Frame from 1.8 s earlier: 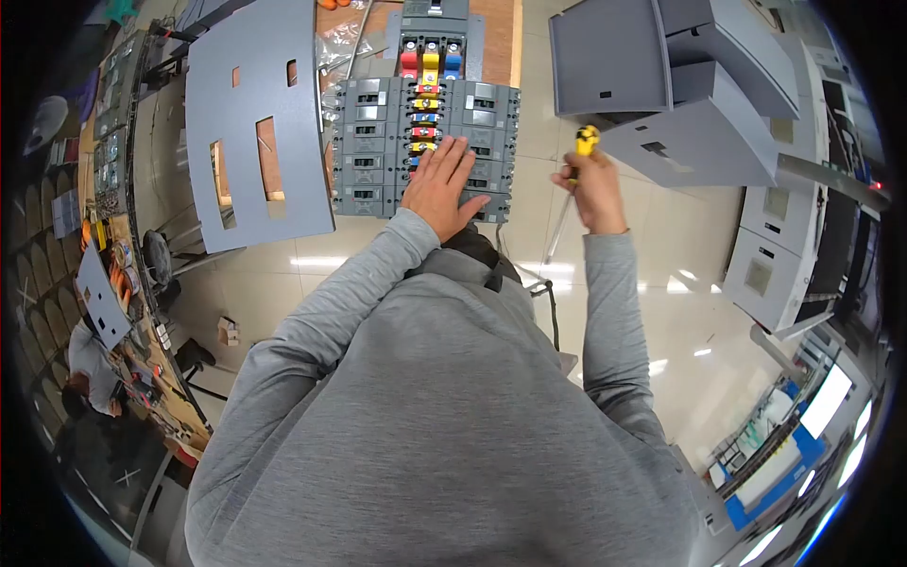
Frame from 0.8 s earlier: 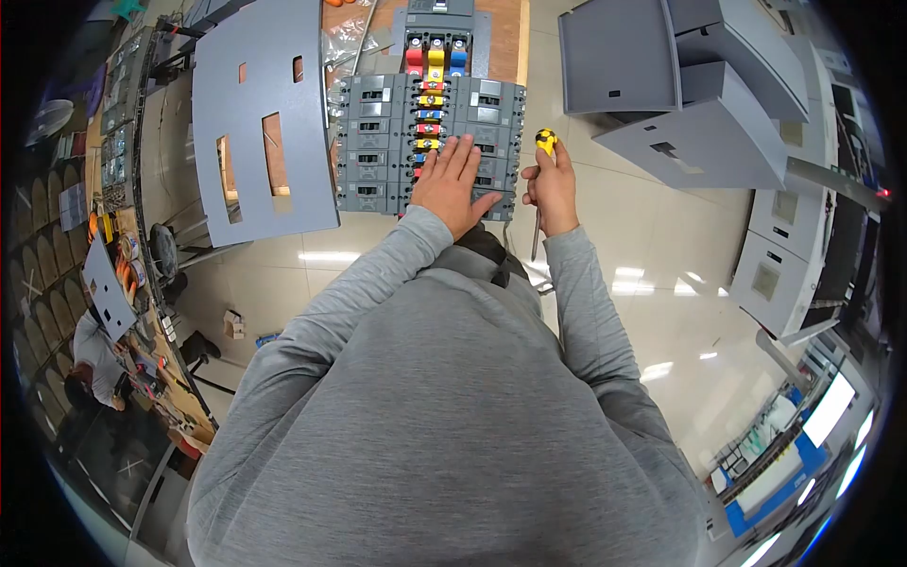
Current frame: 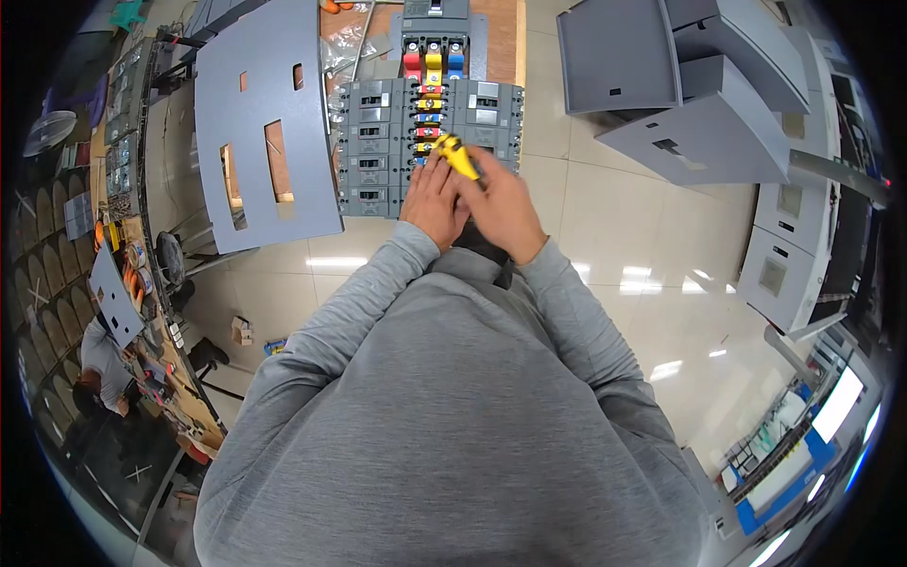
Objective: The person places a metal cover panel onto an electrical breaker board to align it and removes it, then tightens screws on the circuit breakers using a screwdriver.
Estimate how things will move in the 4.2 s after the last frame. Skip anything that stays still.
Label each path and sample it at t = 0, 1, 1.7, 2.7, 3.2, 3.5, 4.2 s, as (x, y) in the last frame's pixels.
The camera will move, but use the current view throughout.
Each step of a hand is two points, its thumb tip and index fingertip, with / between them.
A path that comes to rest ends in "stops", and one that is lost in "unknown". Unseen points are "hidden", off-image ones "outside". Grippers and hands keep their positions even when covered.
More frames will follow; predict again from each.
yellow and black screwdriver: (466, 166) (460, 165) (598, 166) (564, 111) (447, 111) (431, 119) (419, 127)
left hand: (464, 201)/(457, 166) (465, 203)/(456, 166) (502, 210)/(487, 163) (507, 214)/(482, 161) (505, 213)/(485, 159) (515, 211)/(498, 155) (523, 207)/(497, 166)
right hand: (466, 178)/(475, 151) (461, 179)/(471, 162) (585, 168)/(593, 154) (559, 109)/(600, 65) (446, 115)/(451, 75) (433, 128)/(429, 90) (392, 129)/(432, 97)

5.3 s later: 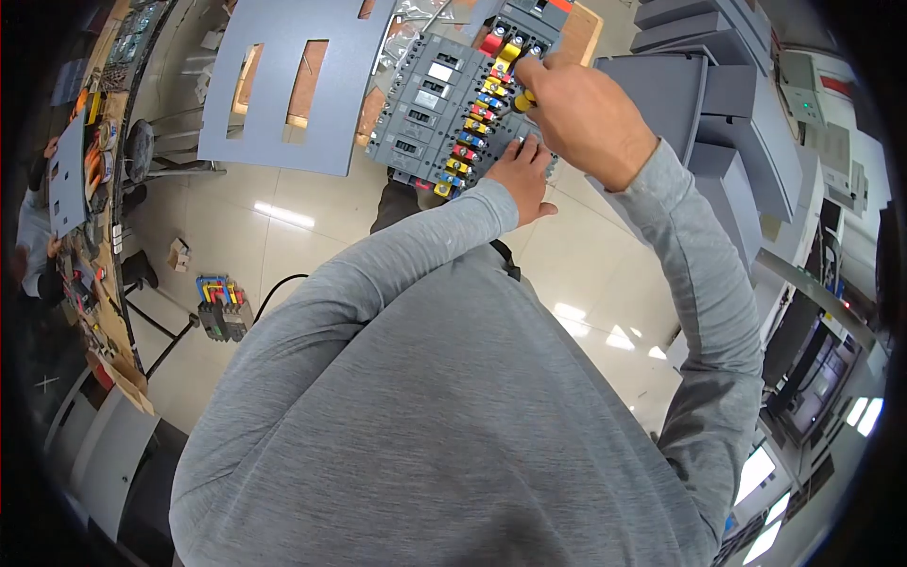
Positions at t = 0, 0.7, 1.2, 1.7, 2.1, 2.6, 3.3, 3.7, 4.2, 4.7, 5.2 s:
yellow and black screwdriver: (524, 102) (531, 102) (695, 166) (587, 188) (579, 177) (657, 155) (560, 96) (542, 117) (524, 130) (534, 111) (524, 125)
left hand: (553, 209)/(536, 169) (554, 209)/(537, 168) (548, 208)/(543, 157) (549, 210)/(545, 159) (546, 206)/(546, 159) (545, 207)/(543, 158) (545, 205)/(542, 157) (545, 199)/(552, 158) (548, 206)/(542, 161) stops
right hand: (514, 103)/(539, 75) (538, 104)/(531, 74) (746, 166)/(725, 140) (592, 177)/(585, 169) (588, 167)/(591, 166) (647, 139)/(649, 135) (547, 94)/(572, 65) (527, 124)/(542, 97) (540, 162)/(549, 125) (519, 118)/(554, 109) (517, 114)/(539, 101)

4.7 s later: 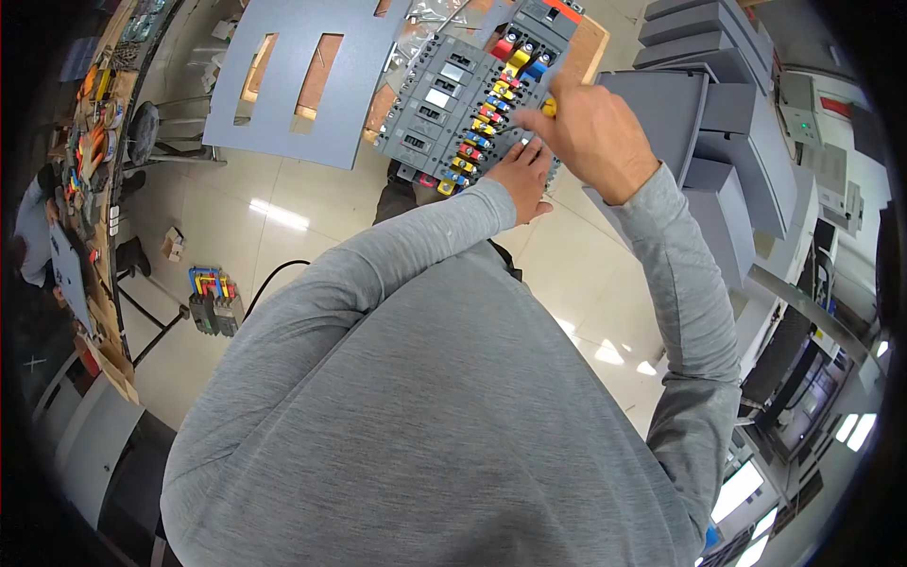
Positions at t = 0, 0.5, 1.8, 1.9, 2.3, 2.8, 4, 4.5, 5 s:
yellow and black screwdriver: (546, 111) (535, 123) (530, 123) (546, 110) (537, 121) (526, 128) (687, 176) (633, 190) (578, 184)
right hand: (531, 116)/(564, 110) (529, 112)/(550, 102) (541, 130)/(559, 114) (556, 127)/(571, 114) (552, 122)/(563, 106) (551, 131)/(552, 113) (688, 162)/(686, 159) (640, 171)/(627, 176) (588, 177)/(586, 169)

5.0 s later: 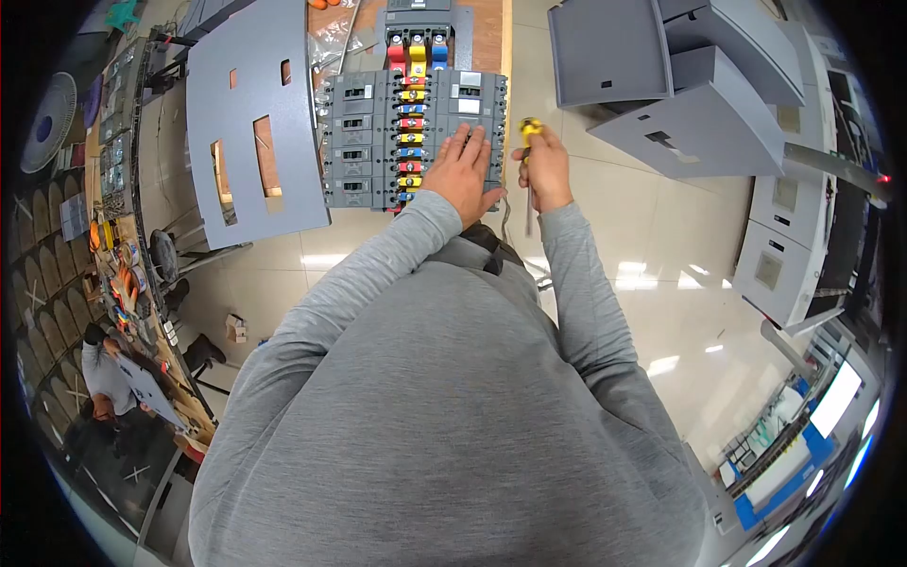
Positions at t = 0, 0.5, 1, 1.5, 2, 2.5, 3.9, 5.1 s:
yellow and black screwdriver: (530, 147) (516, 147) (524, 146) (541, 117) (543, 136) (538, 147) (576, 111) (414, 104)
right hand: (534, 136)/(534, 126) (522, 133)/(515, 132) (534, 134)/(530, 127) (533, 104)/(529, 104) (538, 123)/(543, 113) (542, 129)/(537, 123) (587, 112)/(615, 92) (412, 110)/(422, 92)

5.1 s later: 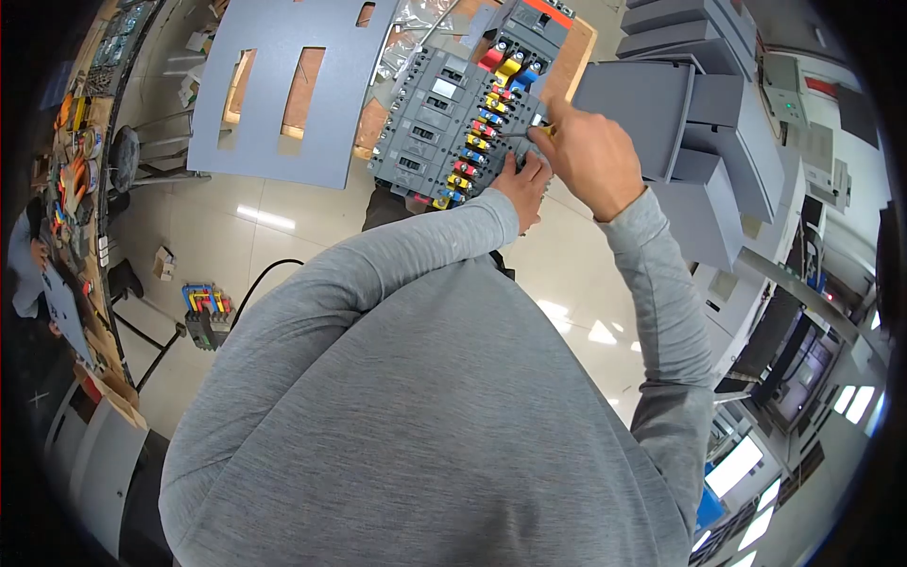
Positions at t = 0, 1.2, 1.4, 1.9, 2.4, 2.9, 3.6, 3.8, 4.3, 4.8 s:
yellow and black screwdriver: (546, 130) (542, 151) (598, 134) (587, 199) (577, 197) (569, 196) (584, 204) (576, 199) stops
right hand: (544, 135)/(556, 124) (550, 153)/(556, 140) (596, 134)/(620, 109) (595, 184)/(586, 179) (587, 190)/(583, 180) (575, 191)/(564, 183) (584, 191)/(573, 188) (585, 193)/(571, 190) (588, 190)/(576, 186) (581, 194)/(567, 196)

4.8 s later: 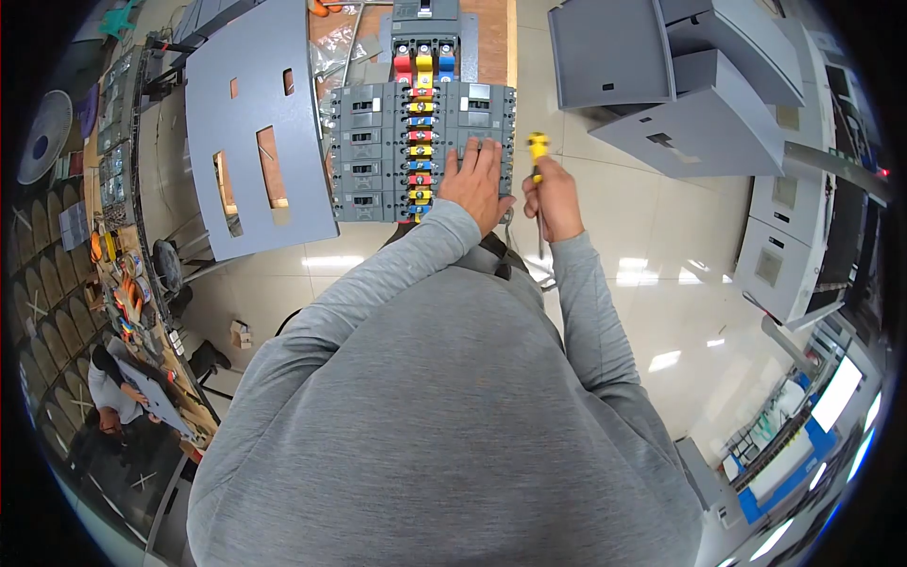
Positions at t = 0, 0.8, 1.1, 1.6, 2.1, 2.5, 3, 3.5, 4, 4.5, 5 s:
yellow and black screwdriver: (539, 166) (586, 113) (603, 140) (548, 160) (560, 119) (431, 89) (415, 100) (459, 81) (554, 181) (538, 163) (533, 160)
right hand: (543, 158)/(530, 166) (568, 115)/(574, 111) (586, 143)/(599, 129) (520, 163)/(529, 160) (522, 118)/(543, 103) (402, 110)/(417, 62) (398, 119)/(424, 82) (417, 92)/(450, 47) (531, 182)/(539, 178) (508, 167)/(513, 169) (507, 165)/(510, 166)

